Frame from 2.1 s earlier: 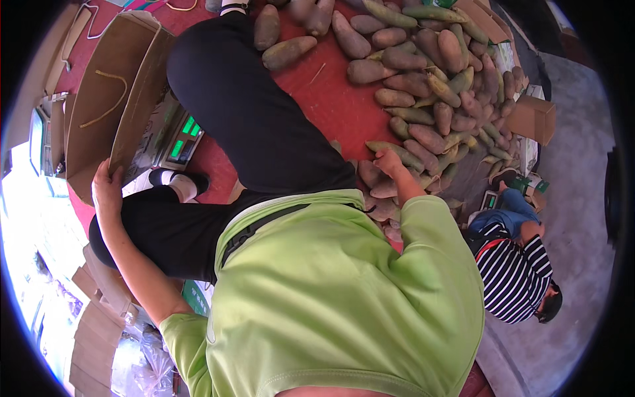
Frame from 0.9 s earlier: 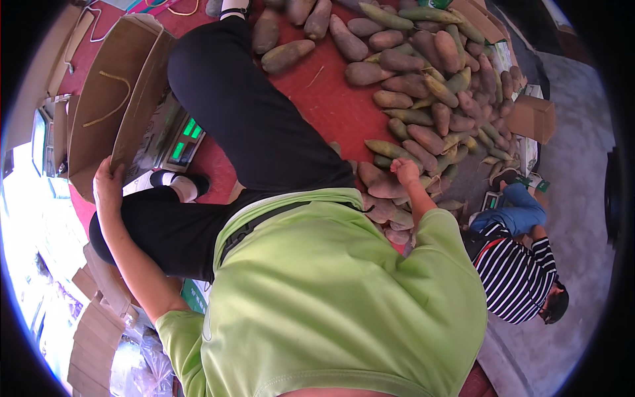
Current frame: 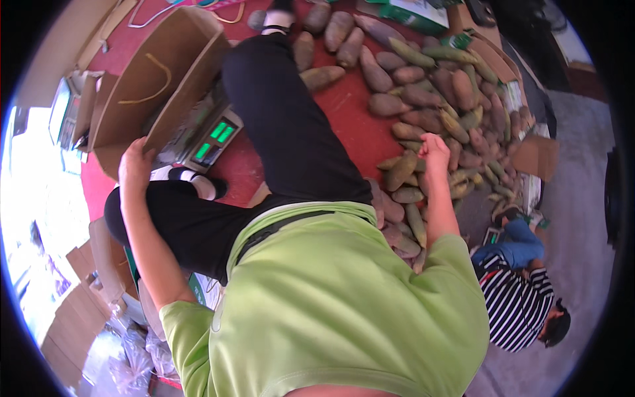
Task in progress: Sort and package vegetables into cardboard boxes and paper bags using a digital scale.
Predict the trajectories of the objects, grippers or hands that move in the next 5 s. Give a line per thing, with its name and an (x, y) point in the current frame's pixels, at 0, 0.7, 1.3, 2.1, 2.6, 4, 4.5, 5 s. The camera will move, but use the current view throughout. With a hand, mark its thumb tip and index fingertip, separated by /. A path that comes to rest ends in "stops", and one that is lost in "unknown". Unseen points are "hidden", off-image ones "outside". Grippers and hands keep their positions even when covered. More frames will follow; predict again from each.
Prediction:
stubby green radish: (401, 171) outside (143, 75) hidden hidden (153, 108) (153, 108) hidden
plump purple radish: hidden hidden hidden (385, 204) (383, 204) outside (153, 109) (153, 109)

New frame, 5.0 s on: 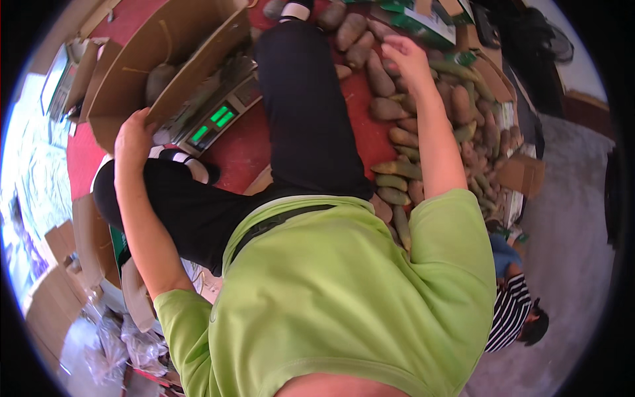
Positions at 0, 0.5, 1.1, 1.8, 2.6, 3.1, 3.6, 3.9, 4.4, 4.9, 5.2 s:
long yellow-green radish: (397, 169) (397, 169) (395, 170) (397, 138) (177, 28) (179, 54) stops
green radish: (391, 182) (391, 182) (391, 182) (391, 182) (391, 182) (391, 182) (391, 182) (391, 182) (393, 175) (395, 168) (396, 165)
right hand: (382, 46)/(381, 38) (410, 161)/(417, 157) (412, 175)/(423, 167) (409, 138)/(417, 126) outside (389, 113)/(390, 108) (382, 187)/(385, 183) (387, 188)/(391, 178) (382, 189)/(377, 173) (387, 183)/(386, 175) (394, 165)/(405, 150)

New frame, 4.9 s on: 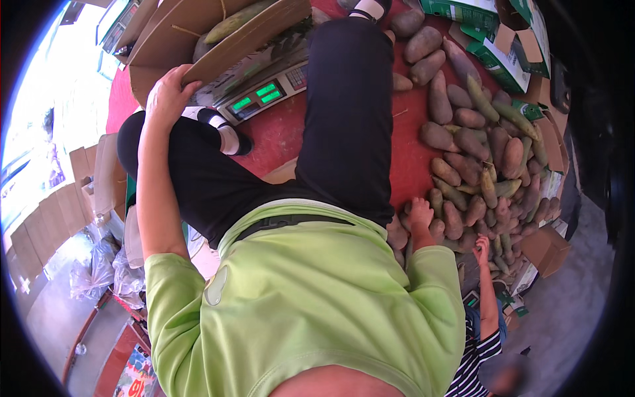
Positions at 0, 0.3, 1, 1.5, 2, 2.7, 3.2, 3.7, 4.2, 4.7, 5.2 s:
cardboard box with green flaps: (135, 238) (135, 238) (135, 238) (135, 238) (135, 238) (135, 238) (135, 238) (165, 239) (175, 237) (190, 252) (162, 245)
green radish: (426, 198) (428, 195) outside (258, 33) stops
left hand: (197, 81)/(193, 68) (197, 82)/(193, 68) (191, 85)/(187, 72) (188, 88)/(184, 76) (188, 87)/(183, 75) (179, 76)/(172, 62) (109, 146)/(104, 141) (191, 177)/(190, 172) (197, 177)/(196, 177) (216, 202)/(212, 197) (148, 183)/(125, 176)
right hand: (414, 210)/(415, 202) (426, 195)/(442, 184) outside outside outside outside outside stops

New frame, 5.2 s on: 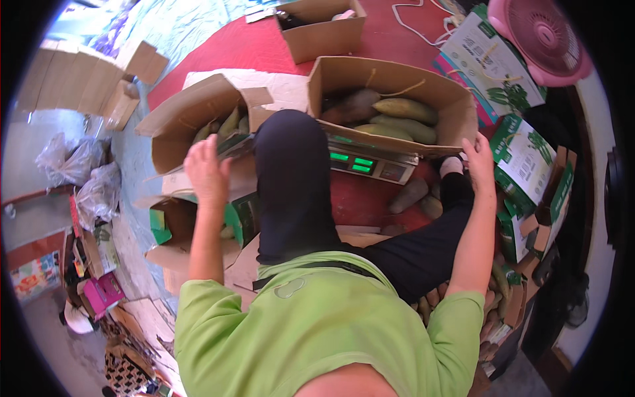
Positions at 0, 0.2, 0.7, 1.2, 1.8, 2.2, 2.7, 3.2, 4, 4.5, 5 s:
open cardboard box with yellow rope handles: (390, 106) (390, 106) (390, 106) (390, 106) (386, 101) (303, 69) (213, 109) (210, 118) (208, 103) stops
open cardboard box with raised flaps: (203, 124) (203, 129) (202, 154) (193, 152) stops
left hand: (227, 159)/(216, 135) (209, 161)/(205, 154) (198, 192)/(198, 191) (246, 116)/(241, 119) (303, 87)/(295, 99) (220, 69)/(216, 79) (154, 107)/(150, 111) (171, 122)/(169, 122) (307, 103)/(308, 98) (305, 93)/(304, 92) (313, 94)/(309, 93)
right hand: (465, 139)/(472, 131) (460, 137)/(466, 130) (469, 136)/(470, 132) (468, 127)/(478, 137) (470, 112)/(476, 121) (391, 64)/(401, 72) (267, 100)/(274, 105) (322, 123)/(324, 125) (524, 189)/(524, 187) (543, 232)/(551, 238) (538, 228)/(536, 231)

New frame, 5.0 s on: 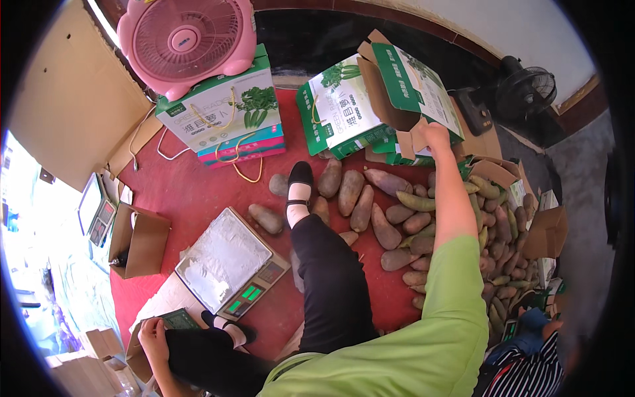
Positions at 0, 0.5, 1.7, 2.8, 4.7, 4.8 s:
green and white printed carton: (409, 91) (419, 150) (201, 299) (186, 273) stops
tapered purple-brown radish: (398, 259) (398, 259) hidden hidden (382, 258) (375, 244)
left hand: (159, 322)/(159, 322) (168, 314)/(168, 310) (144, 330)/(126, 308) (172, 331)/(170, 313) (179, 339)/(174, 314) (179, 338)/(174, 315)
right hand: (419, 127)/(422, 129) (474, 93)/(466, 94) (137, 288)/(148, 287) (267, 203)/(269, 190) (379, 277)/(378, 273) (373, 268)/(374, 251)

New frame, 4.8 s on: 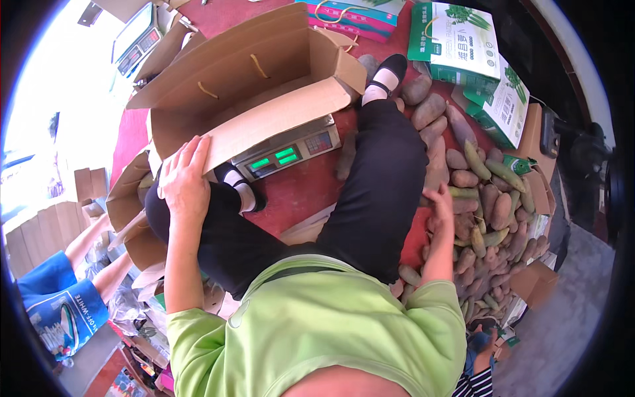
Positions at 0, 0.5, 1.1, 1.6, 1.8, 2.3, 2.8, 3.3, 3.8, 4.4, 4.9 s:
tapered purple-brown radish: (436, 171) (359, 30) (327, 58) (311, 74) stops
purple-brown radish: (464, 205) (464, 205) (464, 205) (464, 205) (464, 205) (464, 205) (455, 201) (474, 133) (223, 61) hidden hidden
left hand: (194, 170)/(204, 138) (186, 172)/(198, 144) (180, 179)/(196, 149) (177, 177)/(192, 145) (179, 176)/(193, 144) (171, 179)/(186, 144) (176, 182)/(190, 145) (181, 176)/(193, 145) (183, 173)/(192, 142) (181, 173)/(190, 144) (176, 175)/(187, 143)
right hand: (425, 191)/(430, 177) (390, 80)/(374, 8) (292, 99)/(285, 83) (391, 52)/(384, 36) (453, 131)/(455, 124) (450, 208)/(453, 195) (447, 210)/(454, 196) (467, 138)/(486, 123) (230, 96)/(237, 42) (371, 74)/(370, 59) (469, 215)/(478, 205)

